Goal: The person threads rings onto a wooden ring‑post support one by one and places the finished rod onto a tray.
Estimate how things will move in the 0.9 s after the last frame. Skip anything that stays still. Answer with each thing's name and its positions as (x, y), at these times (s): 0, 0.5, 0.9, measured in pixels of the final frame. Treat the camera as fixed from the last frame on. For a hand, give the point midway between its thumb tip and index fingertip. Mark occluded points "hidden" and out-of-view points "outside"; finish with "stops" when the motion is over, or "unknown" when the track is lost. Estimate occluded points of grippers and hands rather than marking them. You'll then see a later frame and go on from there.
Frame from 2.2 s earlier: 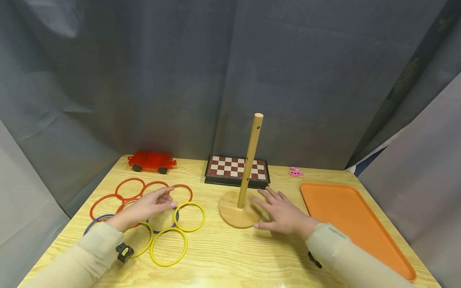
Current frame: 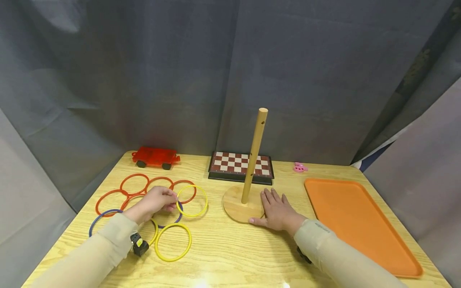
yellow plastic ring: (192, 201) (209, 164) (241, 121)
left hand: (187, 197) (201, 165) (229, 127)

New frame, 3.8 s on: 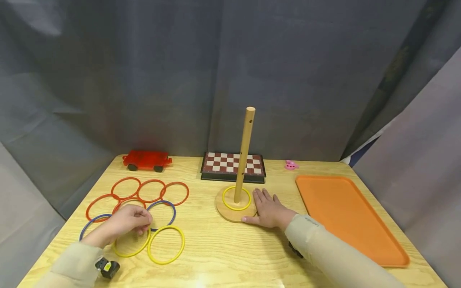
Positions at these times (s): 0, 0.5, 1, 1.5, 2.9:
yellow plastic ring: (166, 245) (166, 245) (167, 245) (168, 239) (219, 127)
left hand: (162, 219) (169, 226) (170, 229) (169, 221) (208, 130)

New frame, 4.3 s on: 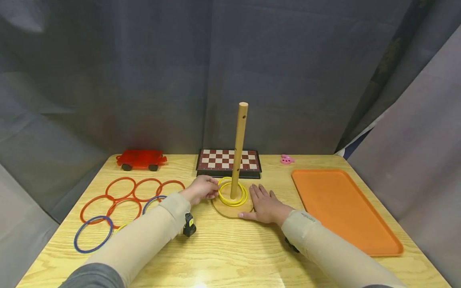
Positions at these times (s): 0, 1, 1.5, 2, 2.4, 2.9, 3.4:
blue plastic ring: (94, 234) (94, 234) (94, 234) (94, 234) (94, 234) (95, 233) (88, 223)
left hand: (227, 184) (186, 176) (133, 193) (127, 216) (128, 220) (124, 225) (110, 216)

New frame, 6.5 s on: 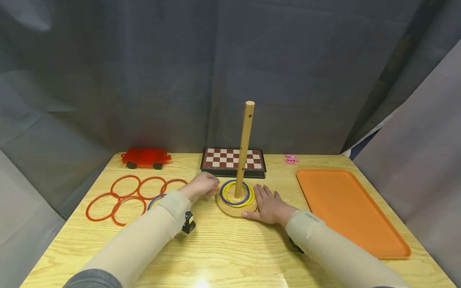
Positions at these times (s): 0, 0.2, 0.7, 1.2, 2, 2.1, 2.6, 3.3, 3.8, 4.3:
yellow plastic ring: hidden hidden (135, 237) (135, 237) (135, 237) (135, 237) (135, 238) (145, 216) (158, 177) (183, 142)
left hand: (225, 183) (217, 172) (180, 174) (147, 190) (134, 222) (135, 223) (135, 224) (140, 214) (153, 178) (177, 145)

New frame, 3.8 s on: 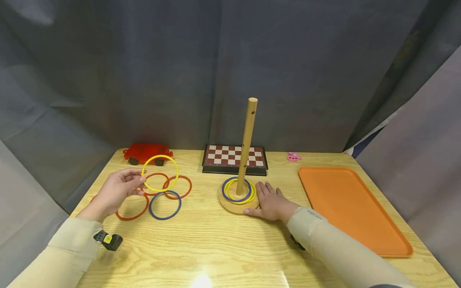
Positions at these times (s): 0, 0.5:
yellow plastic ring: (160, 174) (185, 139)
left hand: (155, 175) (179, 142)

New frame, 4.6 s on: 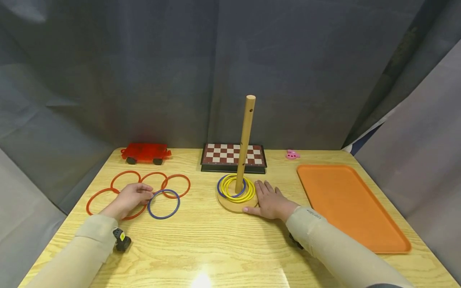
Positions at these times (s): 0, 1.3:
blue plastic ring: (164, 204) (170, 187)
left hand: (162, 191) (167, 180)

